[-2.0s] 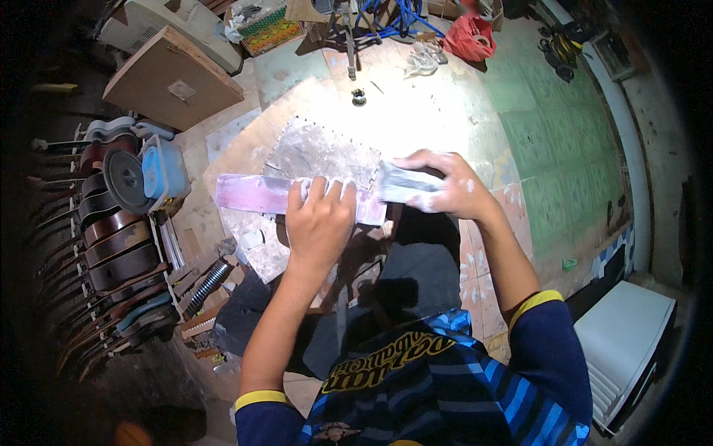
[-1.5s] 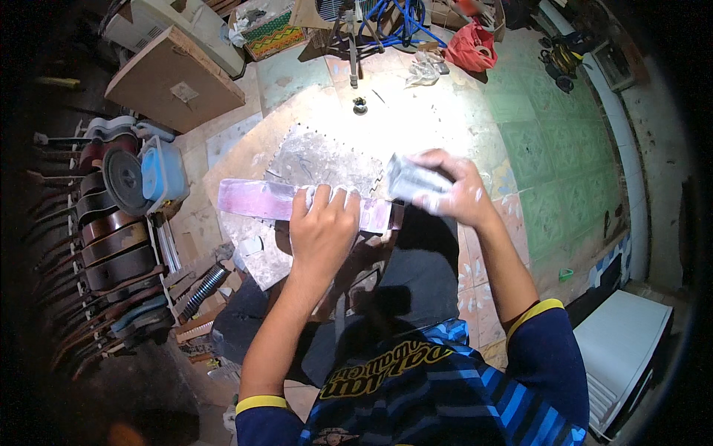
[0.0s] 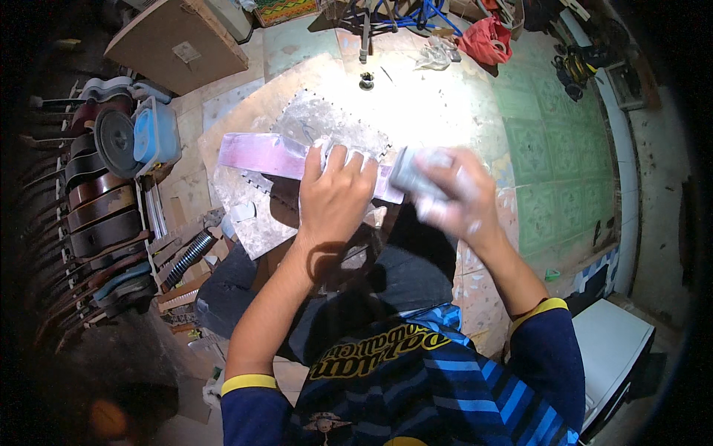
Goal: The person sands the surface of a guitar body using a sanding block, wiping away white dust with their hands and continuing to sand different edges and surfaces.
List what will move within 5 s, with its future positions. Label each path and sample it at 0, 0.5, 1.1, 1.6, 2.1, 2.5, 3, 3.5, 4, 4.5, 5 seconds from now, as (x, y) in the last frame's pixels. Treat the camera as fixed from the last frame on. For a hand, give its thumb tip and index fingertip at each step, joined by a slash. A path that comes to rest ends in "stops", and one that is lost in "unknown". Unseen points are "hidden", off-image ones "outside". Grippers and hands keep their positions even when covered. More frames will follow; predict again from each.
grey sanding block: (419, 175) (419, 175) (440, 147) (417, 176) (400, 185) (391, 168) (405, 112) (414, 136) (327, 193) (338, 209) (337, 214)
left hand: (360, 176)/(363, 170) (362, 171)/(364, 168) (411, 208)/(368, 159) (394, 171)/(377, 156) (295, 149)/(287, 118) (235, 126)/(232, 114) (297, 184)/(258, 157) (324, 201)/(294, 167) (322, 193)/(291, 167) (327, 198)/(301, 171) (327, 203)/(305, 173)
right hand: (419, 203)/(418, 162) (418, 210)/(419, 168) (436, 160)/(439, 130) (410, 184)/(428, 161) (387, 193)/(413, 169) (380, 176)/(403, 150) (396, 122)/(406, 98) (400, 158)/(423, 121) (337, 219)/(333, 181) (346, 228)/(345, 189) (338, 246)/(337, 205)

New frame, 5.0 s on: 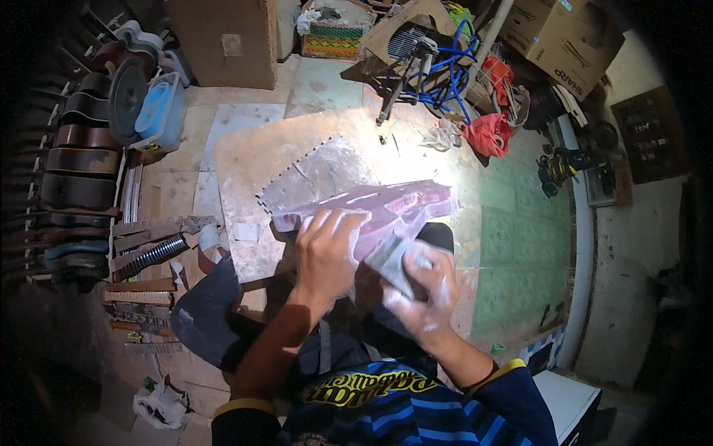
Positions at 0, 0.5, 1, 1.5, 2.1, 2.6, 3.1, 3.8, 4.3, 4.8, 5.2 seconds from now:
grey sanding block: (394, 262) (404, 254) (406, 238) (408, 218) (396, 252) (421, 211) stops
left hand: (371, 250)/(366, 219) (369, 236)/(366, 212) (364, 251)/(364, 221) (365, 257)/(366, 227) (364, 244)/(358, 222) (362, 245)/(357, 205) (365, 247)/(375, 214) (367, 246)/(370, 212) (366, 244)/(371, 211) (370, 240)/(362, 205) (357, 241)/(320, 203)
right hand: (382, 290)/(404, 255) (391, 273)/(416, 249) (391, 260)/(420, 233) (391, 245)/(420, 210) (383, 280)/(406, 248) (411, 220)/(430, 195) (406, 222)/(428, 200) (407, 221)/(430, 199) stops

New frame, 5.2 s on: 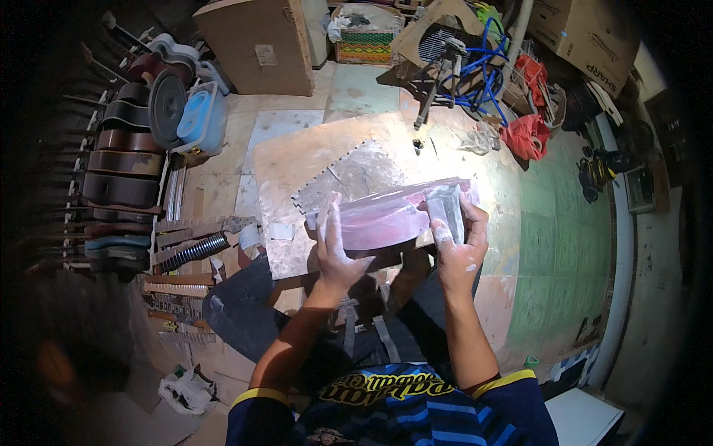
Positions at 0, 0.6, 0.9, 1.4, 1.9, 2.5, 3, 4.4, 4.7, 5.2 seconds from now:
pink-purple guitar body: (388, 217) (388, 218) (391, 215) (399, 215) (399, 217) (400, 216) (402, 216) (394, 171) (388, 167) (369, 160)
grey sanding block: (444, 214) (447, 211) (443, 214) (443, 223) (444, 228) (423, 254) (418, 256) (440, 258) (426, 220) (410, 157)
left hand: (380, 242)/(343, 204) (388, 247)/(374, 216) (394, 241)/(384, 206) (394, 239)/(382, 208) (397, 244)/(387, 215) (393, 247)/(384, 215) (395, 245)/(383, 212) (374, 148)/(387, 125) (379, 140)/(378, 116) (370, 136)/(374, 111)
right hand: (434, 222)/(456, 201) (435, 218)/(457, 197) (429, 225)/(452, 204) (430, 232)/(452, 212) (427, 238)/(449, 218) (417, 262)/(444, 237) (404, 274)/(429, 244) (441, 259)/(440, 243) (422, 230)/(436, 207) (399, 165)/(424, 147)

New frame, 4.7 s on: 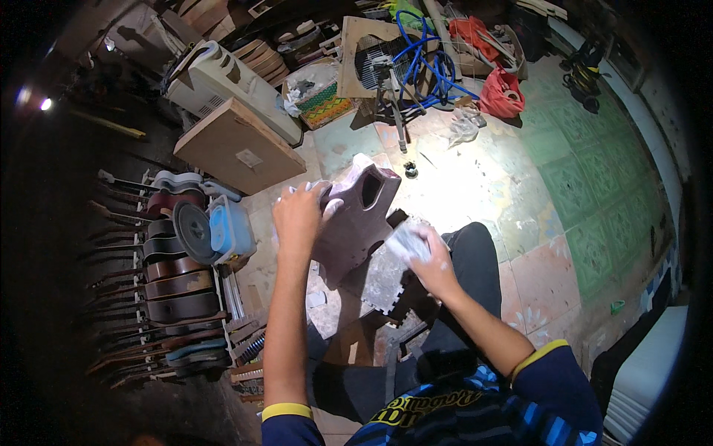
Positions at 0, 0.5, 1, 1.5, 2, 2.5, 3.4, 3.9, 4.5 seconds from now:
pink-purple guitar body: (352, 221) (338, 221) (341, 212) (345, 219) (351, 216) (352, 216) (357, 226) (356, 227) (359, 219)
grey sanding block: (407, 245) (367, 202) (377, 163) (378, 164) (396, 152) (399, 140) (378, 157) (401, 162) (418, 146)
left hand: (333, 204)/(323, 186) (328, 203)/(321, 182) (332, 200)/(324, 184) (341, 202)/(331, 188) (350, 209)/(340, 195) (345, 210)/(337, 201) (362, 217)/(350, 206) stops
right hand: (406, 256)/(411, 230) (364, 213)/(371, 188) (379, 179)/(385, 154) (385, 181)/(371, 158) (392, 163)/(390, 141) (399, 147)/(399, 130) (390, 173)/(370, 154) (408, 175)/(396, 151) (416, 154)/(419, 135)

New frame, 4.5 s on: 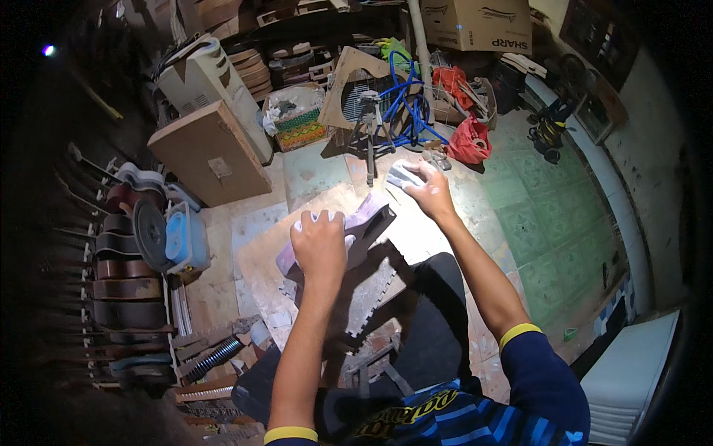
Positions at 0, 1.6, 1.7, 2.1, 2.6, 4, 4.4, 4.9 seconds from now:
pink-purple guitar body: (345, 239) (329, 246) (329, 247) (333, 252) (330, 252) (332, 246) (328, 244) (344, 235)
grey sanding block: (404, 177) (342, 267) (338, 269) (367, 256) (360, 255) (361, 258) (363, 256) (362, 203)
left hand: (347, 240)/(336, 222) (318, 247)/(294, 215) (319, 248)/(295, 215) (328, 248)/(302, 218) (324, 239)/(293, 220) (317, 249)/(295, 232) (322, 249)/(295, 231) (348, 230)/(325, 213)
right hand: (403, 184)/(406, 168) (351, 270)/(332, 210) (348, 272)/(327, 211) (367, 266)/(358, 208) (362, 265)/(360, 208) (369, 265)/(368, 206) (371, 262)/(368, 205) (361, 221)/(364, 188)

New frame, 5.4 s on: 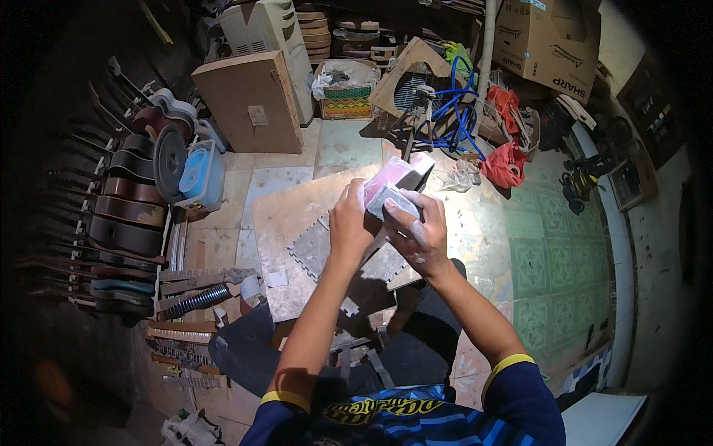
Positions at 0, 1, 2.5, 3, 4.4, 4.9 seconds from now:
pink-purple guitar body: (381, 201) (380, 212) (382, 218) (380, 222) (397, 234) (395, 234)
grey sanding block: (393, 207) (414, 187) (427, 183) (411, 206) (458, 194) (431, 223)
left hand: (385, 209)/(369, 188) (382, 221)/(369, 190) (377, 232)/(362, 204) (383, 242)/(372, 207) (421, 226)/(411, 202) (425, 229)/(415, 204)
right hand: (398, 221)/(401, 191) (400, 213)/(415, 183) (416, 197)/(424, 169) (412, 219)/(421, 180) (450, 221)/(457, 184) (438, 242)/(438, 204)

